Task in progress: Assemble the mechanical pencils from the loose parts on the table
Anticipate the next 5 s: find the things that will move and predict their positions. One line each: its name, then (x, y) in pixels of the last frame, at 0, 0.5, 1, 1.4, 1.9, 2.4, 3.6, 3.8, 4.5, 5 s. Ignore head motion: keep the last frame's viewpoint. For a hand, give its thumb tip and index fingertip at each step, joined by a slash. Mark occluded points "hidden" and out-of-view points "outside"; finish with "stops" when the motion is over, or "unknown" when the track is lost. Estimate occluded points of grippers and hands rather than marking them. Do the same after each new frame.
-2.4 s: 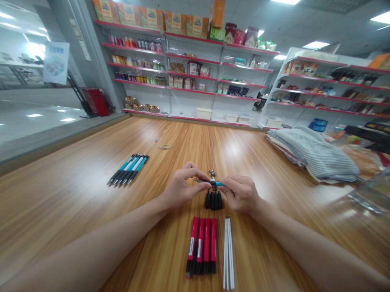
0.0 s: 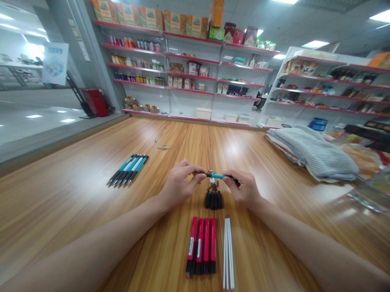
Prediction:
blue mechanical pencil: (216, 176) (204, 175) (203, 184) (204, 184) (204, 184) (204, 182) (198, 180) (198, 180) (199, 180) (201, 180)
black pencil grip with metal tip: (204, 174) (216, 172) (217, 184) (218, 182) (218, 184) (220, 180) (225, 180) stops
left hand: (204, 175)/(204, 172) (212, 179)/(216, 177) (211, 188)/(211, 186) (211, 189)/(210, 186) (209, 188)/(208, 187) (209, 187)/(206, 186) (196, 182)/(194, 185) (195, 184)/(194, 186) (196, 185)/(195, 187) (201, 183)/(199, 187)
right hand: (225, 179)/(222, 178) (213, 193)/(218, 188) (216, 185)/(217, 187) (216, 186)/(215, 186) (215, 186)/(213, 184) (220, 184)/(218, 181) (223, 185)/(217, 184) (224, 183)/(222, 184) (223, 182)/(220, 182) (220, 184)/(218, 178)

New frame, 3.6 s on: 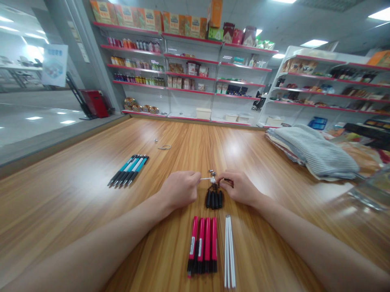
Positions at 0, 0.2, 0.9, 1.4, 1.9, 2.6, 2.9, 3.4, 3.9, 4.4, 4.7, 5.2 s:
blue mechanical pencil: (199, 180) (198, 180) (199, 180) (202, 180) (201, 180) (201, 180) (203, 181) stops
black pencil grip with metal tip: (225, 179) (226, 179) (227, 179) (226, 179) (223, 178) (221, 176) (217, 181) (215, 183) (217, 181) (218, 181) (217, 180) (213, 180)
left hand: (196, 182)/(195, 185) (195, 184)/(194, 186) (196, 185)/(196, 187) (201, 183)/(199, 187) (202, 183)/(200, 188) (202, 181)/(200, 185) (208, 186)/(211, 180) (210, 186)/(208, 184) (211, 186)/(209, 183) (210, 186)/(211, 184) (211, 187)/(213, 181) (208, 185)/(211, 180)
right hand: (223, 184)/(218, 183) (225, 182)/(222, 184) (223, 182)/(220, 182) (220, 184)/(218, 178) (223, 185)/(218, 167) (224, 180)/(216, 173) (218, 185)/(213, 179) (221, 187)/(213, 179) (220, 185)/(214, 175) (219, 184)/(215, 178) (220, 184)/(216, 177) (220, 184)/(215, 180)

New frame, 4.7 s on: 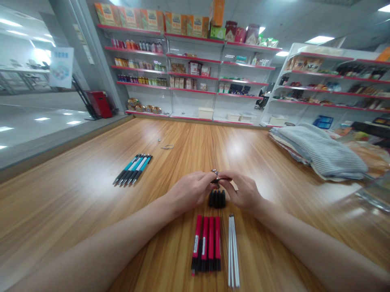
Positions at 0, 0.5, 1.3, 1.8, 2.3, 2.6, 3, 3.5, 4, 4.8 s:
blue mechanical pencil: (210, 182) (208, 180) (211, 181) (211, 183) (212, 184) (205, 170) (207, 174) (212, 177) (213, 176) (170, 137)
black pencil grip with metal tip: (221, 179) (216, 179) (218, 181) (217, 183) (219, 183) (211, 160) (203, 157) (211, 159) (212, 157) (163, 120)
left hand: (214, 186)/(216, 181) (211, 184)/(214, 179) (211, 182)/(207, 187) (210, 183)/(207, 187) (206, 185)/(209, 188) (208, 173)/(211, 175) (209, 169)/(212, 174) (214, 174)/(216, 181) (216, 173)/(218, 181) (168, 138)/(173, 134)
right hand: (224, 184)/(219, 177) (223, 183)/(218, 180) (221, 183)/(224, 187) (221, 182)/(225, 187) (219, 186)/(223, 187) (217, 190)/(218, 172) (214, 205)/(206, 193) (214, 204)/(209, 200) (215, 204)/(209, 199) (223, 193)/(216, 178)

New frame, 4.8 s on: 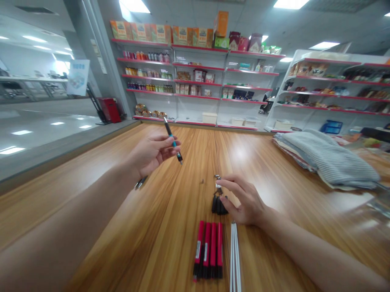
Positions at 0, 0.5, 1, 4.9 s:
blue mechanical pencil: (174, 143) (124, 159) hidden hidden
black pencil grip with metal tip: (168, 127) (123, 165) hidden hidden
left hand: (173, 143)/(177, 140) (136, 154)/(135, 149) unknown
right hand: (225, 199)/(218, 183) (225, 195)/(217, 187) (226, 195)/(216, 190) (225, 196)/(216, 195)

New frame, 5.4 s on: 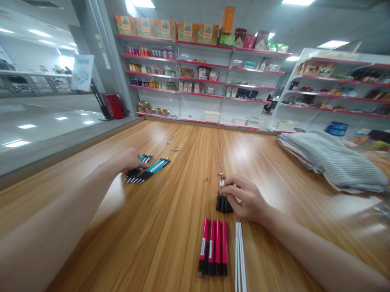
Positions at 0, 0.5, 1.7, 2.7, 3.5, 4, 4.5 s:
red pencil barrel: (204, 247) (204, 247) (204, 247) (204, 247) (192, 245) (200, 215) (206, 190)
left hand: (152, 168)/(140, 165) (152, 161)/(143, 158) (163, 161)/(153, 156) (163, 161)/(154, 157) (204, 223)/(191, 228) (192, 181)/(200, 178) (208, 196)/(216, 192)

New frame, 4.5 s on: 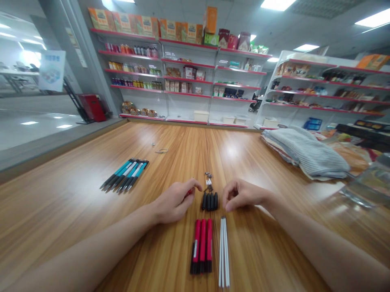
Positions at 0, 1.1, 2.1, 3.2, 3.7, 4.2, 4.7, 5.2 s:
red pencil barrel: (191, 191) (183, 176) (186, 188) (192, 187) (190, 181) (190, 185) stops
white refill tube: (221, 251) (216, 252) (208, 186) (212, 184) (220, 163) (210, 183) (210, 186) (209, 187)
left hand: (193, 196)/(201, 191) (186, 184)/(191, 175) (202, 187)/(203, 188) (198, 188)/(205, 187) (192, 188)/(201, 182) stops
right hand: (227, 212)/(226, 208) (224, 226)/(222, 231) (217, 189)/(215, 186) (215, 183)/(210, 183) (215, 168)/(213, 168) (209, 182)/(207, 184) (207, 184)/(207, 187) (206, 184)/(203, 185)

